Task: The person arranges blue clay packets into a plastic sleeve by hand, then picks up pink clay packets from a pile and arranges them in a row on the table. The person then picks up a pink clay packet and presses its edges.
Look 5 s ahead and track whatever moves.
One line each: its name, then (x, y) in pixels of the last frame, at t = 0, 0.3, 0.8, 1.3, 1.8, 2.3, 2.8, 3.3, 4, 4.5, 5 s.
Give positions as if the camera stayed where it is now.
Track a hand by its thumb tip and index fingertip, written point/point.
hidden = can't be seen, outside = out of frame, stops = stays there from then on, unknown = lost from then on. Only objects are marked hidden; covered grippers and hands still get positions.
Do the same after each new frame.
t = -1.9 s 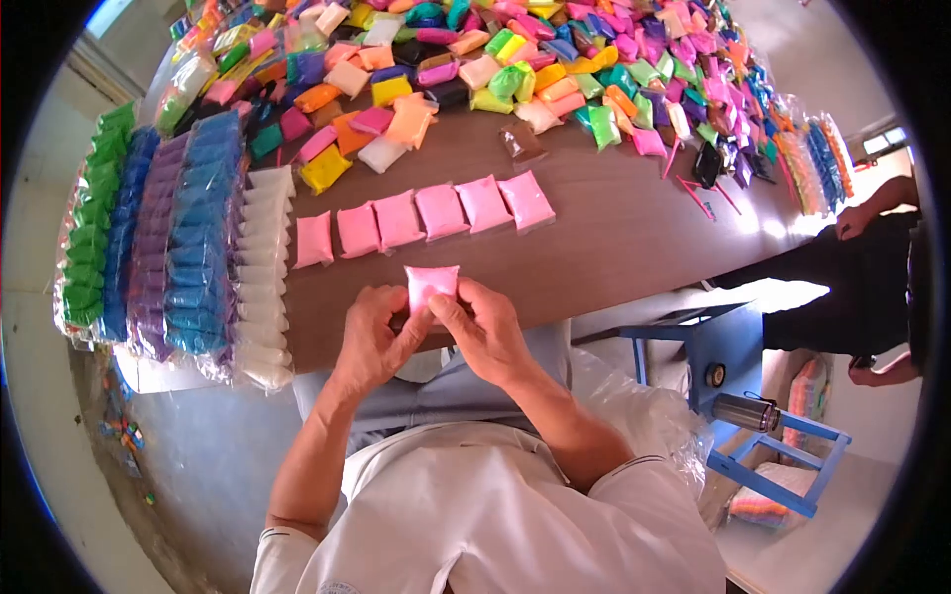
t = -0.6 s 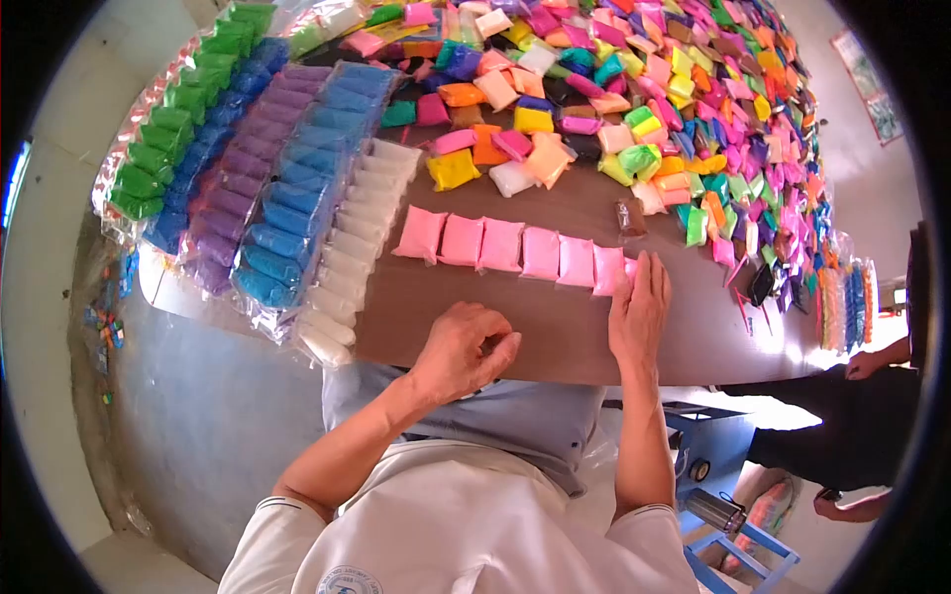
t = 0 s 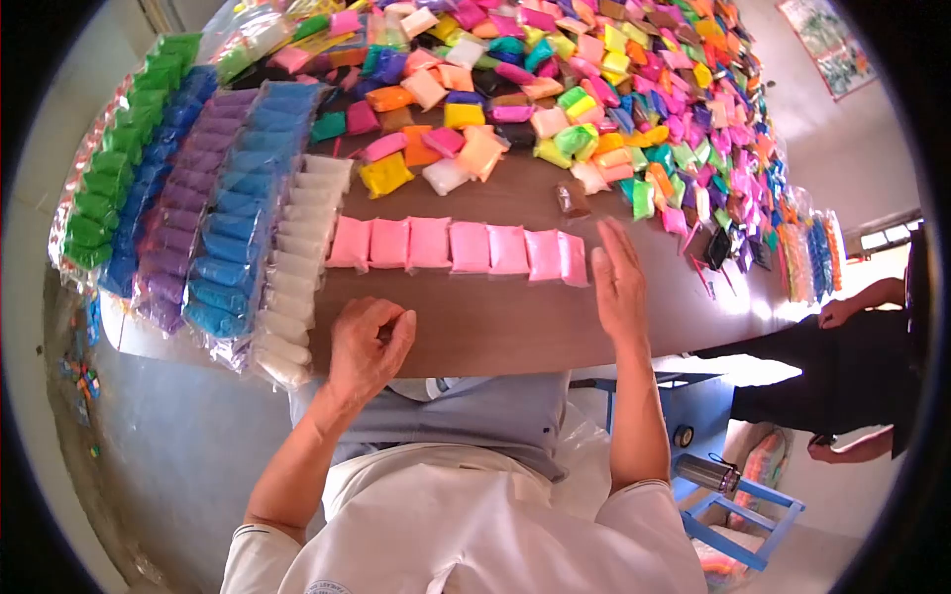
pink clay packet: (574, 260) (571, 257) (535, 250) (577, 260) stops
pink clay packet: hidden hidden hidden hidden outside outside (429, 308) (445, 320) (447, 323) (445, 316) (487, 326)
left hand: (410, 316)/(401, 324) (414, 317)/(405, 327) (415, 321)/(404, 332) (413, 318)/(400, 333) (416, 321)/(403, 323) (409, 311)/(402, 318) (427, 316)/(408, 318) (439, 339)/(432, 325) (437, 340)/(423, 341) (438, 336)/(421, 342) (463, 349)/(450, 340)
right hand: (600, 251)/(603, 225) (573, 265)/(578, 235) (531, 268)/(531, 228) (501, 98)/(497, 85) outside outside (437, 325)/(431, 315) (452, 315)/(447, 305) (443, 325)/(439, 311) (453, 317)/(474, 313) (478, 321)/(471, 313)

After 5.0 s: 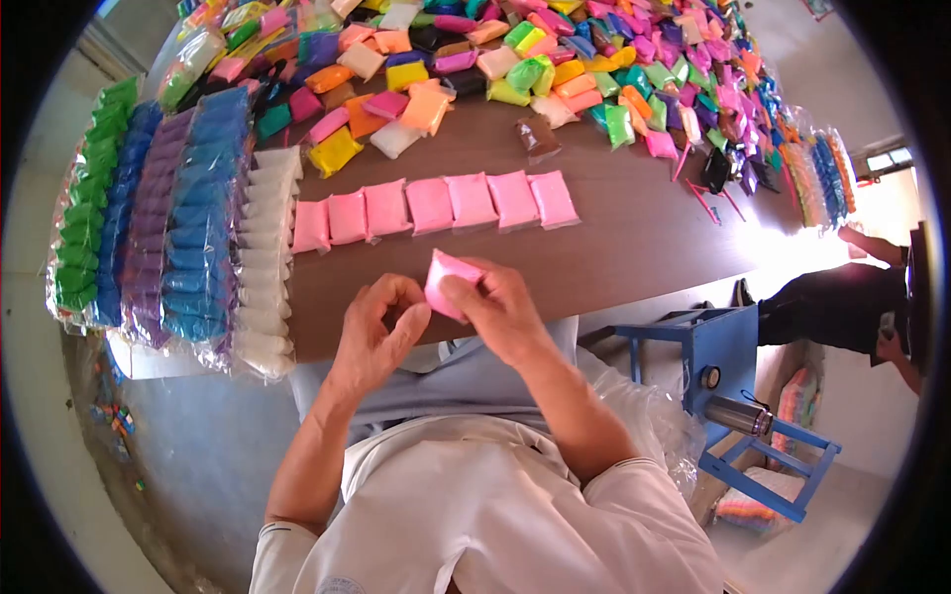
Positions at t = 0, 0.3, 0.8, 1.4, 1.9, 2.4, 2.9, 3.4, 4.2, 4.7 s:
pink clay packet: (450, 284) (446, 283) (455, 272) (583, 199) (579, 200) (586, 193) stops
right hand: (441, 280)/(438, 273) (437, 276)/(428, 264) (464, 274)/(469, 275) (598, 192)/(607, 179) (554, 193)/(556, 161) (556, 164)/(564, 130) (386, 136)/(363, 100) (478, 34)/(478, 29) (449, 47)/(448, 30) (519, 77)/(519, 70)

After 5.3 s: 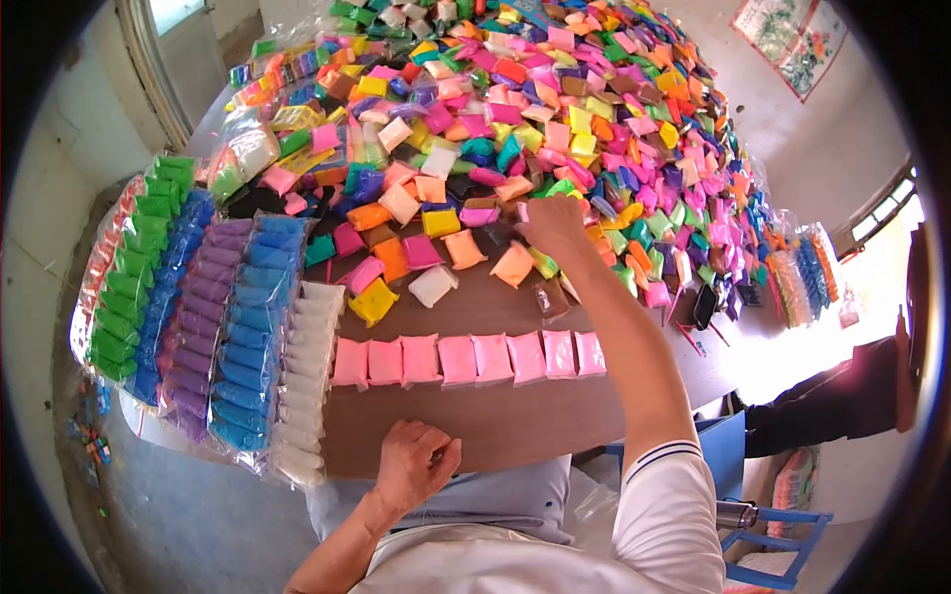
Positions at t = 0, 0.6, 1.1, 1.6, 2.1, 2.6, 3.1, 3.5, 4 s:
pink clay packet: (525, 212) (534, 291) (445, 421) (446, 421) (450, 426) (449, 434) stops
left hand: (455, 446)/(445, 453) (427, 414)/(437, 432) (437, 417)/(437, 414) (445, 428)/(450, 418) (456, 442)/(455, 422) (452, 444)/(454, 436) (450, 446)/(459, 434) (437, 440)/(455, 430) (441, 443)/(458, 436)
right hand: (524, 226)/(536, 220) (548, 296)/(537, 284) (448, 436)/(455, 419) (454, 437)/(455, 424) (459, 433)/(456, 420) (493, 421)/(480, 414) (477, 428)/(469, 422) (472, 434)/(462, 432) (466, 443)/(460, 435)

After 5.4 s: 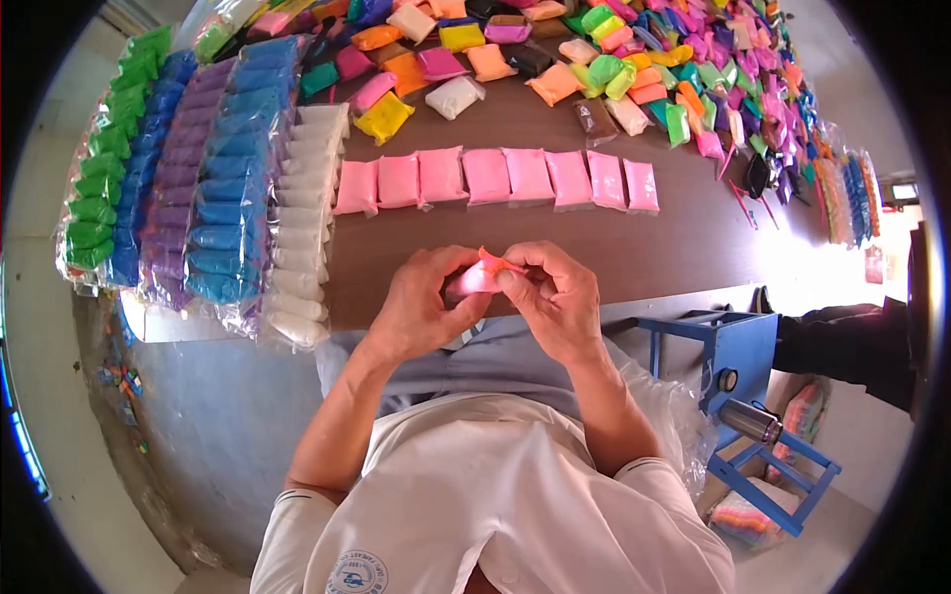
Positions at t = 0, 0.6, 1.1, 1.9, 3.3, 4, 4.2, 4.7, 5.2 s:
pink clay packet: (478, 276) (497, 283) (511, 273) (527, 262) (528, 261) (526, 261) (524, 257) (517, 250) (511, 252)
left hand: (483, 298)/(481, 265) (492, 294)/(494, 263) (500, 272)/(492, 246) (531, 257)/(525, 265) (521, 248)/(523, 275) (515, 244)/(524, 277) (509, 241)/(520, 274) (501, 230)/(512, 269) (503, 252)/(508, 269)
right hand: (499, 279)/(504, 256) (520, 295)/(525, 282) (538, 300)/(542, 292) (561, 273)/(555, 260) (563, 254)/(552, 264) (568, 271)/(553, 278) (548, 279)/(549, 293) (702, 324)/(715, 312) (542, 263)/(535, 270)

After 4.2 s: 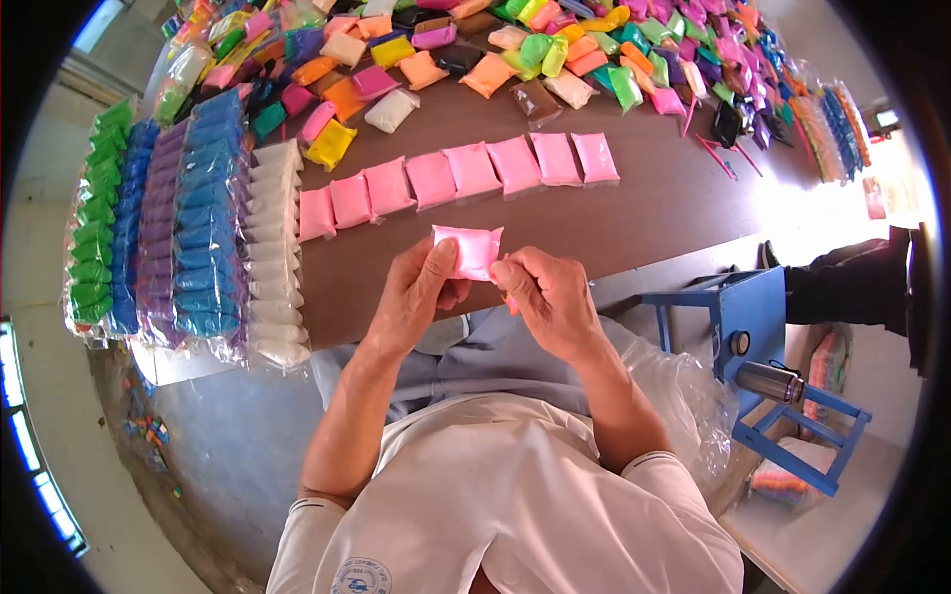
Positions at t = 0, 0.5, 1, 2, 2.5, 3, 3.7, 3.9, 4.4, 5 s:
pink clay packet: (468, 251) (458, 246) (457, 248) (478, 259) (482, 269) (486, 252) (489, 258) (491, 254) (646, 162) (629, 161)
left hand: (446, 238)/(469, 268) (436, 229)/(460, 265) (443, 249)/(458, 266) (453, 264)/(469, 257) (448, 254)/(468, 246) (473, 266)/(471, 259) (471, 266)/(472, 259) (471, 263)/(476, 258) (467, 264)/(475, 281) (467, 262)/(478, 279)
right hand: (493, 268)/(503, 282) (687, 288)/(698, 273) (489, 253)/(487, 261) (487, 268)/(488, 248) (496, 279)/(495, 264) (484, 263)/(492, 221) (505, 237)/(498, 233) (499, 241)/(500, 212) (651, 138)/(646, 129) (631, 158)/(635, 146)

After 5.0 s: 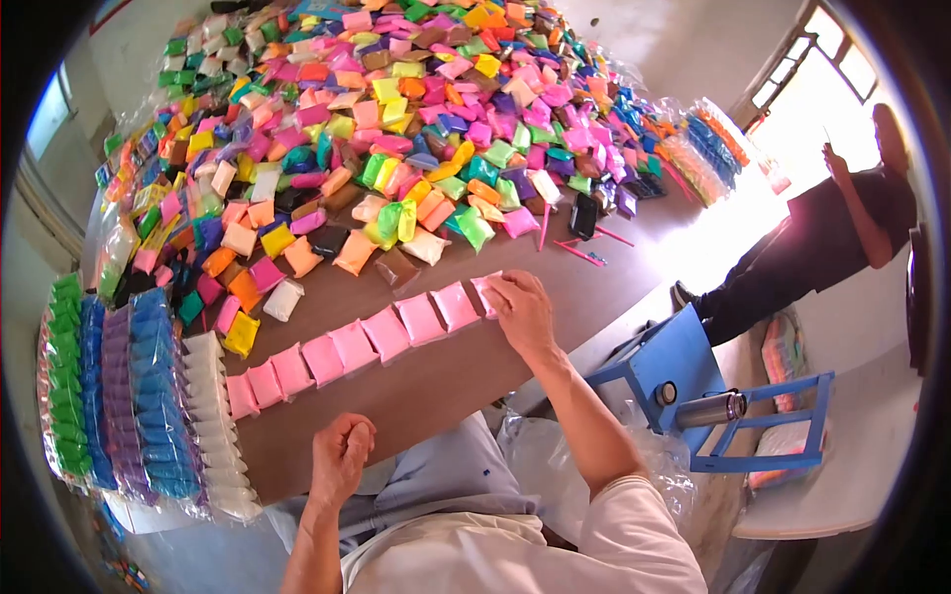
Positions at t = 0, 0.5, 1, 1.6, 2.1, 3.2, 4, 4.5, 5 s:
pink clay packet: hidden hidden hidden hidden (471, 199) (402, 414) (406, 416) (402, 422) (390, 416)
left hand: (361, 425)/(374, 434) (361, 424)/(372, 434) (362, 413)/(371, 421) (358, 409)/(367, 417) (363, 406)/(370, 414) (391, 422)/(395, 421) (394, 420)/(401, 423) (397, 425)/(401, 421) (378, 419)/(388, 410)
right hand: (486, 295)/(489, 282) (497, 311)/(499, 296) (522, 170)/(518, 166) (498, 127)/(505, 124) (490, 194)/(475, 192) (413, 418)/(413, 402) (417, 404)/(416, 398) (408, 407)/(411, 408) (439, 388)/(419, 389)

